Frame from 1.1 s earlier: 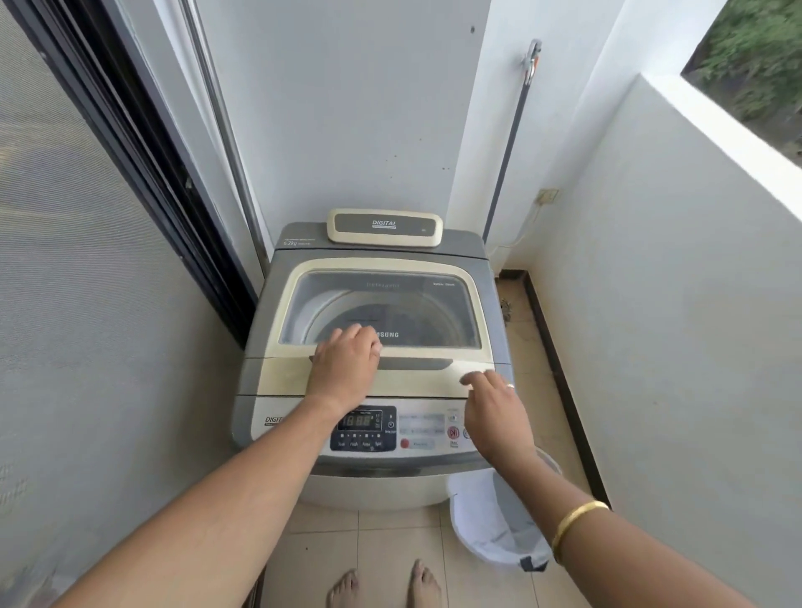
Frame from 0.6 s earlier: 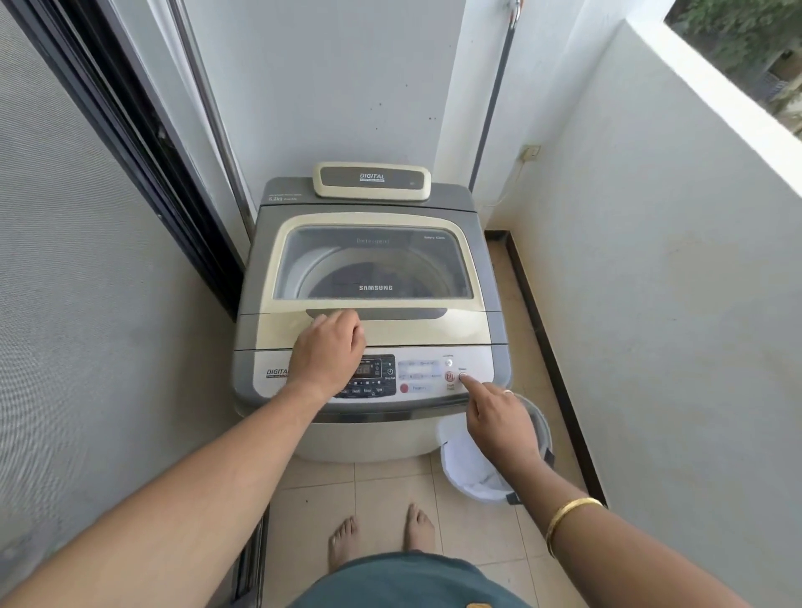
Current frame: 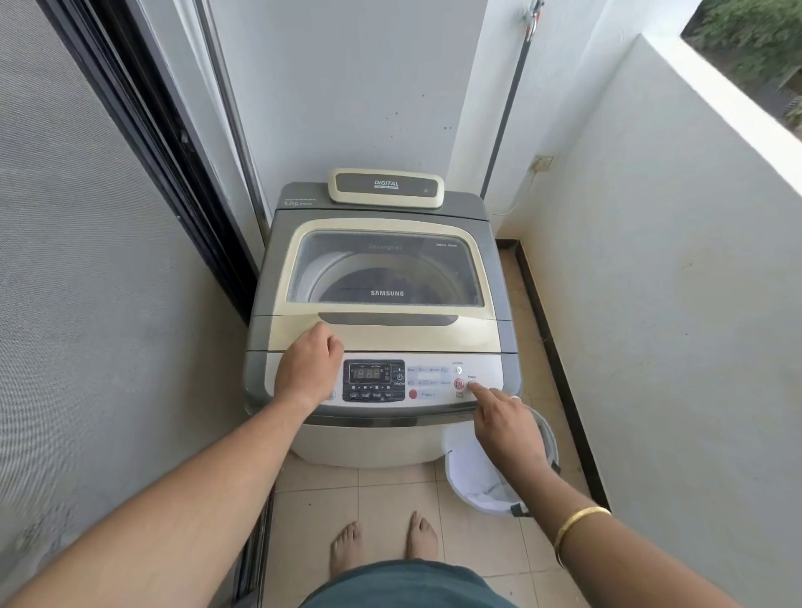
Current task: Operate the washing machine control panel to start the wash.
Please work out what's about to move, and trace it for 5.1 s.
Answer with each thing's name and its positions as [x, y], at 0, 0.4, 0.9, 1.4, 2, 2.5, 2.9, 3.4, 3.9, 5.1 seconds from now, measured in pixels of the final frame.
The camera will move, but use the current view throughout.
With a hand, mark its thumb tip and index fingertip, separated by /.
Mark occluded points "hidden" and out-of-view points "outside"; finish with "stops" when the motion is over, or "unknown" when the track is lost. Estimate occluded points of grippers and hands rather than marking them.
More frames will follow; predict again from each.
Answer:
left hand: [329, 336]/[331, 354] [319, 328]/[326, 344] [291, 319]/[296, 343] [295, 322]/[297, 342] [292, 323]/[293, 345] [291, 324]/[289, 348] [292, 326]/[292, 348] [292, 325]/[294, 346] [301, 326]/[304, 345] [319, 287]/[320, 306]
right hand: [486, 403]/[475, 383] [449, 421]/[434, 393] [426, 423]/[416, 394] [428, 422]/[416, 396] [331, 421]/[312, 380] [334, 425]/[316, 380] [335, 427]/[321, 381] [461, 419]/[465, 378] [471, 433]/[467, 387] [479, 331]/[477, 333]

